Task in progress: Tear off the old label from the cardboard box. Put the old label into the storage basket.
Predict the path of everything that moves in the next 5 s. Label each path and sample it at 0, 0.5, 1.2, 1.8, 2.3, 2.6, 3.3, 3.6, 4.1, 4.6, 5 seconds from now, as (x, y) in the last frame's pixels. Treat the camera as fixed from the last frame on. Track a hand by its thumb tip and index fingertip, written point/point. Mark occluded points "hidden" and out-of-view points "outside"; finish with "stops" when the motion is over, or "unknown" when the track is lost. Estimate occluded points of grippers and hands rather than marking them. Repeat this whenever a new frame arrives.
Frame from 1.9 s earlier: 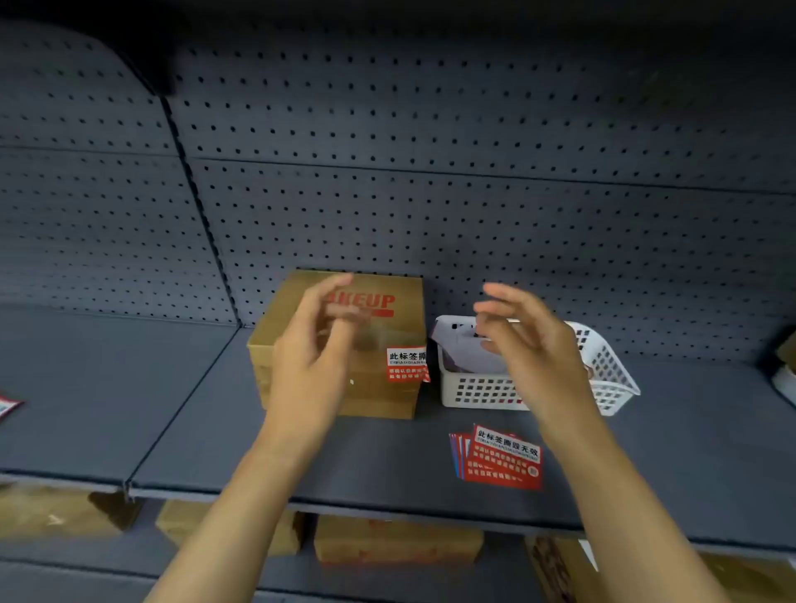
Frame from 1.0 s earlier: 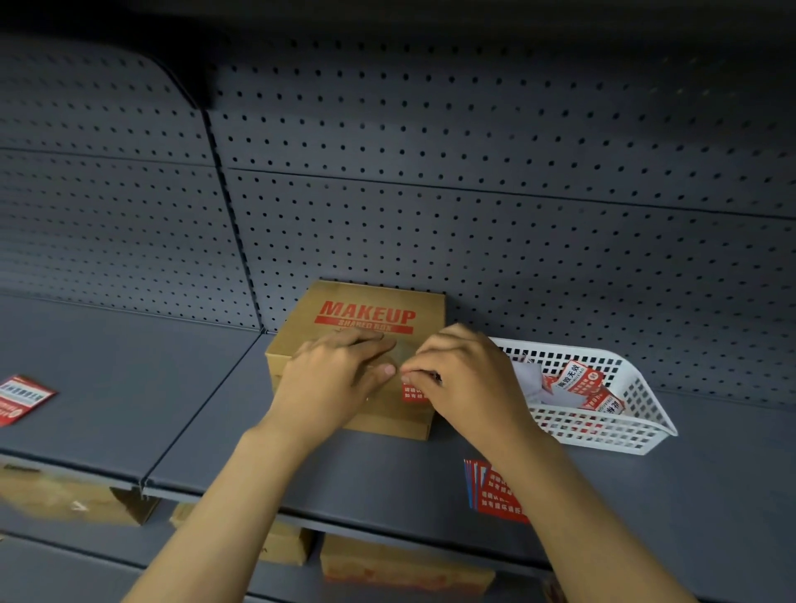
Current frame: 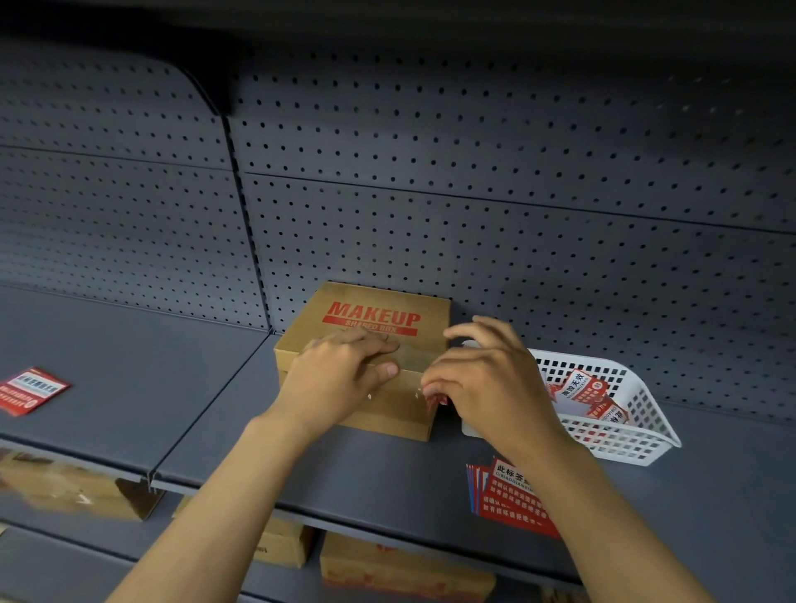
red and white seal label (creased): (437, 397) (437, 392) (458, 397) (548, 394) (609, 365) (633, 353) (649, 385) (623, 380) (608, 379) (619, 363) (554, 381)
left hand: (395, 365)/(394, 344) (395, 365)/(394, 342) (393, 364)/(396, 341) (518, 376)/(509, 341) (558, 326)/(568, 344) (573, 320)/(580, 340) (647, 383)/(643, 332) (607, 373)/(629, 356) (598, 375)/(579, 302) (637, 362)/(633, 340) (552, 340)/(561, 333)
right hand: (427, 386)/(427, 396) (436, 410)/(428, 403) (486, 419)/(466, 415) (527, 368)/(505, 346) (595, 371)/(616, 271) (697, 346)/(677, 321) (675, 350)/(635, 354) (652, 364)/(690, 301) (629, 382)/(608, 381) (615, 357)/(620, 338) (578, 355)/(574, 351)

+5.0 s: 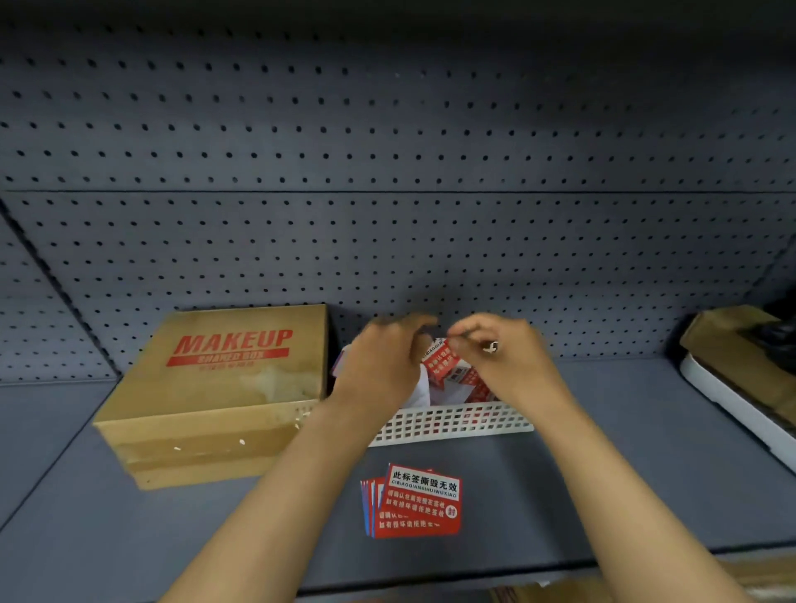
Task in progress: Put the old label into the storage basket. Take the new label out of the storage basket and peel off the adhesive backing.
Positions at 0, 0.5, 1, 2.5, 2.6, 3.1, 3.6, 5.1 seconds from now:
red and white seal label (smooth): (422, 500) (422, 500) (409, 496) (448, 406) (451, 411) (421, 396) (417, 389) (405, 446)
left hand: (422, 331)/(432, 320) (405, 352)/(424, 322) (374, 410)/(399, 400) (384, 388)/(415, 380) (389, 387)/(417, 373) (384, 368)/(393, 365) (385, 366)/(394, 364) (393, 406)/(399, 411)
right hand: (448, 342)/(444, 339) (467, 349)/(458, 344) (397, 482)/(410, 444) (404, 401)/(417, 377) (407, 397)/(405, 384) (414, 377)/(405, 365) (421, 371)/(415, 365) (409, 408)/(393, 420)

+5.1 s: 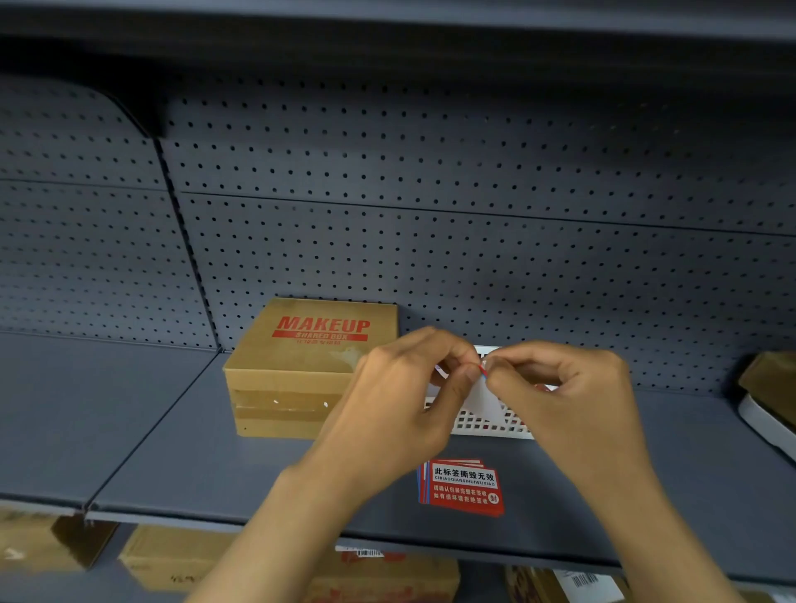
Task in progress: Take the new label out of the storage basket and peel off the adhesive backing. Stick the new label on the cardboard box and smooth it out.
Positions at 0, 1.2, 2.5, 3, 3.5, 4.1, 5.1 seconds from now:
red and white seal label (smooth): (483, 392) (471, 348) (601, 345) (670, 309) (599, 308) (483, 310) (303, 396)
white label backing paper: hidden (438, 383) (481, 335) (471, 361) (455, 369) (436, 379) (436, 379)
left hand: (473, 365)/(477, 370) (466, 382)/(473, 374) (427, 331)/(432, 347) (458, 338)/(457, 358) (576, 331)/(575, 285) (454, 293)/(477, 290) (270, 383)/(270, 388)
right hand: (487, 367)/(477, 369) (481, 374)/(469, 367) (654, 344)/(650, 356) (716, 312)/(697, 309) (625, 311)/(614, 315) (538, 300)/(540, 326) (332, 392)/(337, 402)

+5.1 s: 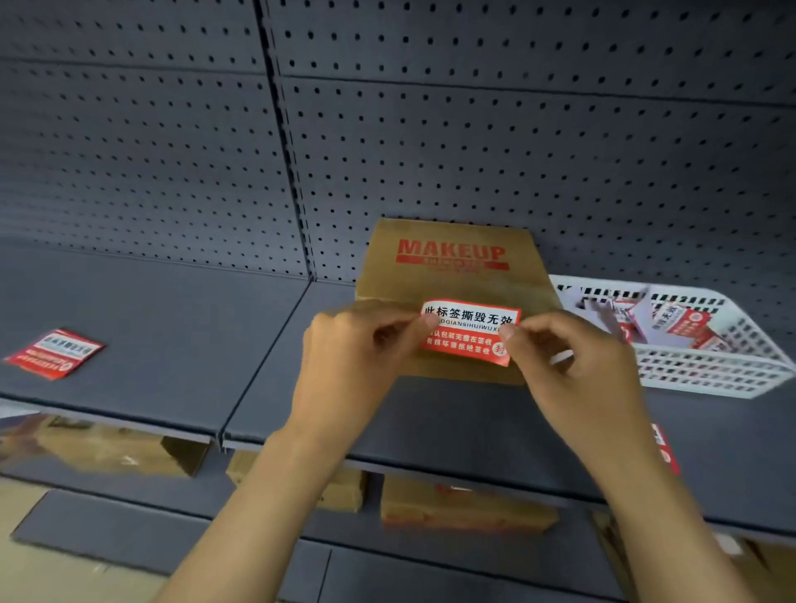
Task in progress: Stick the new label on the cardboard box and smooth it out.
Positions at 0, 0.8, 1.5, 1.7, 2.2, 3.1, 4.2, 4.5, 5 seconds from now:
red and white seal label (smooth): (469, 332) (451, 346) (447, 343) stops
left hand: (434, 315)/(424, 322) (419, 329)/(394, 353) (415, 331)/(373, 371) (419, 325)/(386, 335) (414, 324)/(397, 283) (411, 338)/(399, 281) (425, 355)/(398, 282) (410, 353)/(398, 283) (420, 353)/(396, 283)
right hand: (508, 330)/(508, 342) (481, 343)/(489, 356) (483, 340)/(504, 361) (473, 340)/(503, 377) (465, 324)/(505, 354) (481, 336)/(521, 370) (437, 353)/(481, 385) (479, 353)/(514, 389) (438, 355)/(478, 383)

